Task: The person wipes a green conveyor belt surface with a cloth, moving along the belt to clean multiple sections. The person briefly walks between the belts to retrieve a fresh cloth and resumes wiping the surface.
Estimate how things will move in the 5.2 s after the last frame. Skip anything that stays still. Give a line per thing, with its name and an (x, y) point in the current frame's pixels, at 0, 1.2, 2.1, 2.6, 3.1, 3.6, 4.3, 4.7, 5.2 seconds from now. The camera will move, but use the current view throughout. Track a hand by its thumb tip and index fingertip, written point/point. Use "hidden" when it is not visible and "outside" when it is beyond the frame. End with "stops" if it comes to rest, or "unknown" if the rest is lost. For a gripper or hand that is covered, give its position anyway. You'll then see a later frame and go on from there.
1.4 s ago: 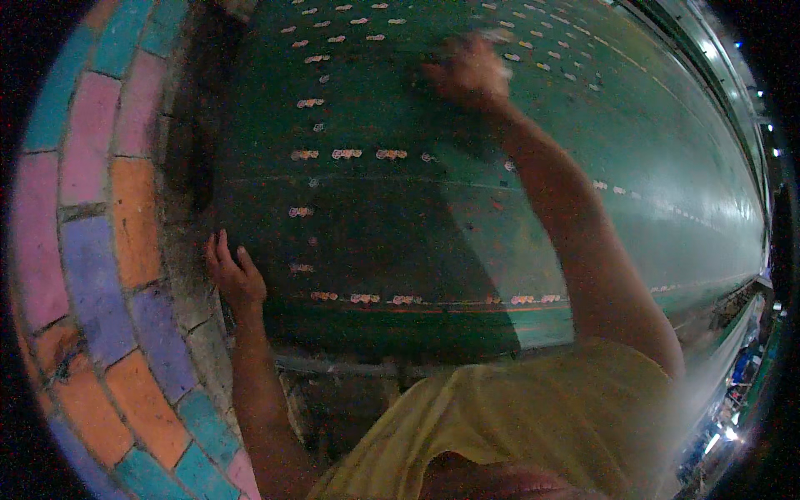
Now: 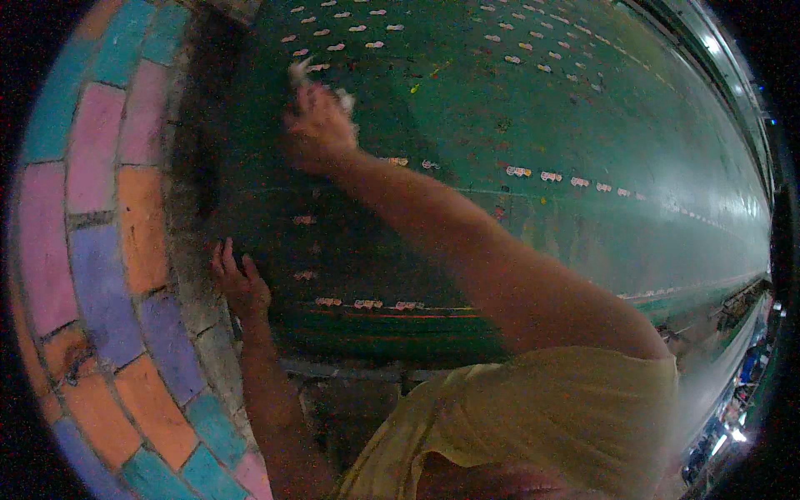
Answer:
crumpled whitish wiping cloth: (322, 102) (422, 220) (361, 166) (402, 105) (392, 123) (551, 99) (393, 221) (364, 74) (421, 227)
right hand: (289, 137)/(292, 115) (433, 250)/(408, 225) (366, 212)/(347, 187) (381, 142)/(380, 105) (376, 158)/(377, 126) (516, 102)/(533, 87) (403, 263)/(383, 236) (344, 98)/(344, 75) (438, 266)/(417, 240)

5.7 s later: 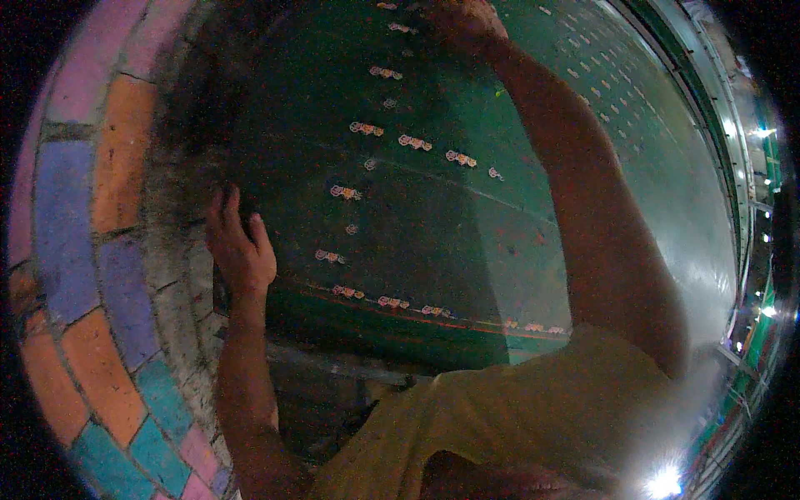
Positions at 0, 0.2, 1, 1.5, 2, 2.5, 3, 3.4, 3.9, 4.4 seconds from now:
crumpled whitish wiping cloth: (460, 10) (464, 19) (534, 177) (524, 252) (316, 168) (601, 258) (647, 225) (434, 53) (655, 205) (605, 174)
left hand: (253, 214)/(235, 188) (257, 210)/(239, 185) (257, 190)/(240, 169) (256, 189)/(238, 169) (249, 183)/(240, 169) (241, 196)/(223, 173) (316, 237)/(285, 218) (334, 243)/(306, 220) (304, 241)/(280, 219) (312, 241)/(286, 221)
right hand: (430, 30)/(427, 10) (432, 31)/(440, 16) (495, 180)/(521, 148) (504, 276)/(520, 244) (269, 204)/(269, 165) (588, 261)/(607, 245) (640, 213)/(645, 210) (381, 62)/(393, 45) (646, 204)/(650, 194) (582, 173)/(597, 162)

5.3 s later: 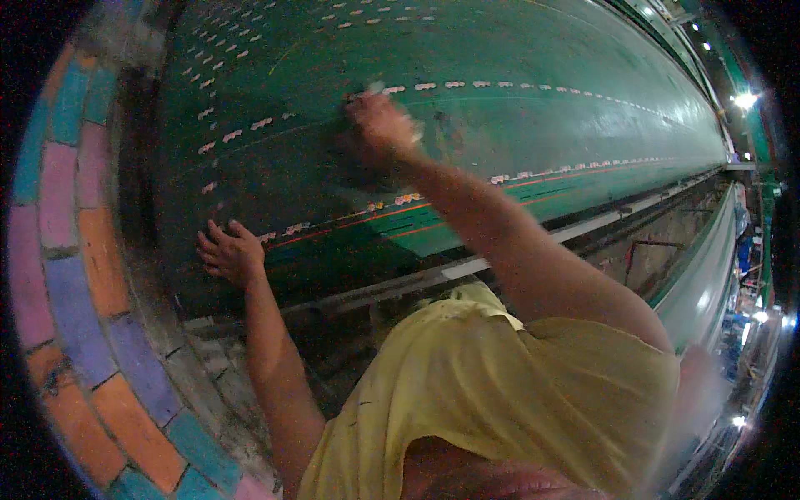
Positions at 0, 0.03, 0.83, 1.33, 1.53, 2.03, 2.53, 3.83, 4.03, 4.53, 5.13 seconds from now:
crumpled whitish wiping cloth: (378, 110) (359, 123) (581, 111) (478, 155) (501, 87) (479, 19) (526, 50) (468, 74) (418, 128) (532, 74) (507, 129)
left hand: (232, 224)/(208, 222) (229, 226)/(206, 225) (279, 230)/(245, 220) (359, 195)/(334, 182) (371, 191)/(346, 178) (377, 189)/(351, 174) (380, 190)/(353, 177) (376, 183)/(351, 169) (374, 182)/(348, 170) (384, 178)/(356, 167) (379, 176)/(351, 166)
right hand: (360, 131)/(364, 106) (340, 150)/(339, 125) (564, 105)/(570, 95) (480, 170)/(465, 152) (505, 115)/(490, 93) (458, 26)/(463, 13) (513, 66)/(508, 50) (451, 91)/(454, 76) (415, 165)/(404, 143) (515, 76)/(521, 63) (511, 144)/(498, 122)

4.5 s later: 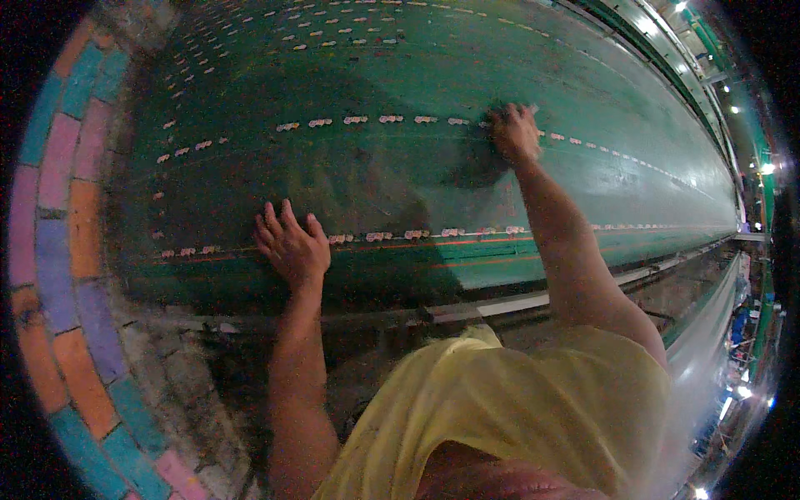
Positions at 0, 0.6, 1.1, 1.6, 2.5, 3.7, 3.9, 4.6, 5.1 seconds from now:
crumpled whitish wiping cloth: (515, 120) (450, 182) (479, 179) (444, 64) (500, 115) (302, 68) (290, 117) (566, 138) (329, 190)
left hand: (307, 215)/(282, 200) (303, 212)/(278, 198) (300, 209)/(277, 196) (297, 231)/(275, 212) (302, 224)/(279, 206) (300, 231)/(276, 215) (295, 226)/(274, 208) (283, 229)/(264, 211) (295, 218)/(276, 201)
right hand: (494, 120)/(505, 107) (451, 200)/(443, 172) (462, 208)/(463, 181) (439, 85)/(427, 64) (479, 134)/(485, 108) (287, 101)/(286, 78) (292, 139)/(283, 123) (554, 136)/(564, 126) (339, 223)/(326, 204)

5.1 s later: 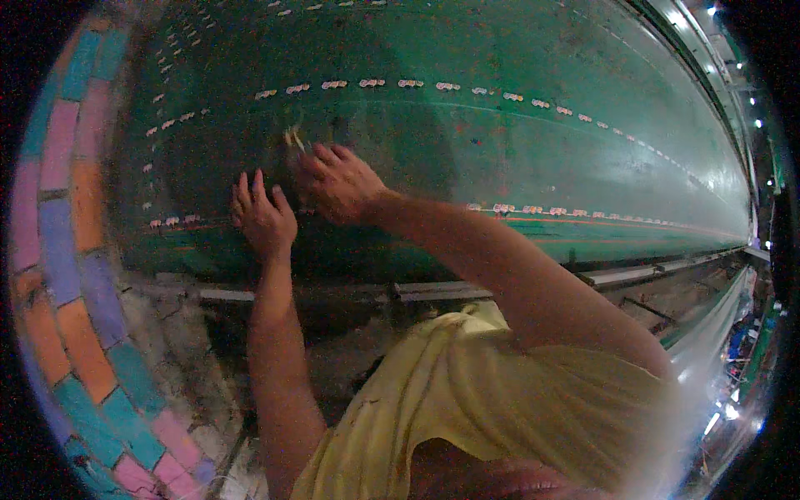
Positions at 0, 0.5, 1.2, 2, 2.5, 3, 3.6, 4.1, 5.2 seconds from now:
crumpled whitish wiping cloth: (310, 160) (398, 94) (390, 61) (468, 94) (348, 180) (371, 16) (428, 188) (411, 116) (618, 112)
left hand: (277, 188)/(258, 171) (280, 184)/(260, 167) (276, 194)/(257, 176) (276, 191)/(257, 172) (271, 192)/(253, 174) (278, 198)/(258, 177) (266, 189)/(249, 174) (272, 168)/(247, 150) (453, 157)/(432, 132)
right hand: (319, 194)/(307, 174) (387, 135)/(384, 114) (398, 84)/(380, 66) (463, 119)/(454, 97) (368, 204)/(345, 183) (361, 31)/(355, 13) (432, 225)/(422, 199) (401, 141)/(408, 119) (606, 110)/(613, 103)

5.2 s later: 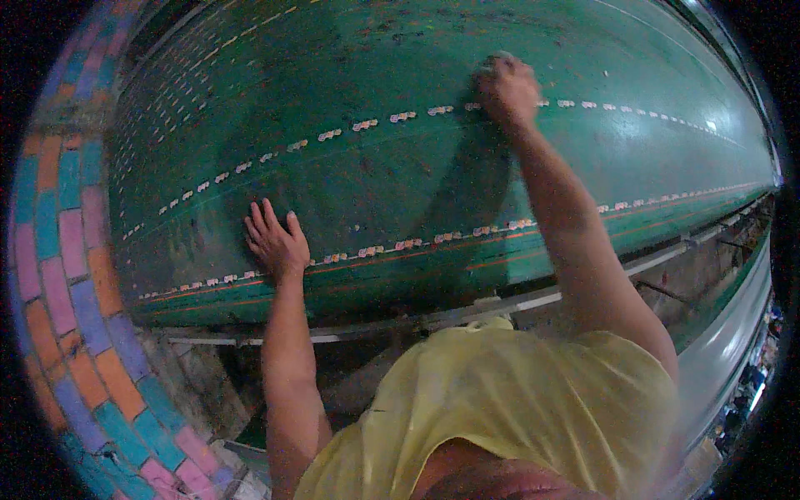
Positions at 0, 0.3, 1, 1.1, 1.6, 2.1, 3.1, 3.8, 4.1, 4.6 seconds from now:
crumpled whitish wiping cloth: (505, 72) (344, 119) (289, 78) (268, 102) (569, 41) (340, 75) (348, 176) (351, 106) (455, 140) (305, 77)
right hand: (483, 78)/(496, 64) (332, 139)/(329, 119) (273, 100)/(274, 85) (256, 123)/(254, 110) (554, 36)/(563, 30) (330, 97)/(334, 80) (355, 203)/(344, 180) (334, 126)/(337, 111) (458, 163)/(440, 143) (298, 97)/(300, 81)

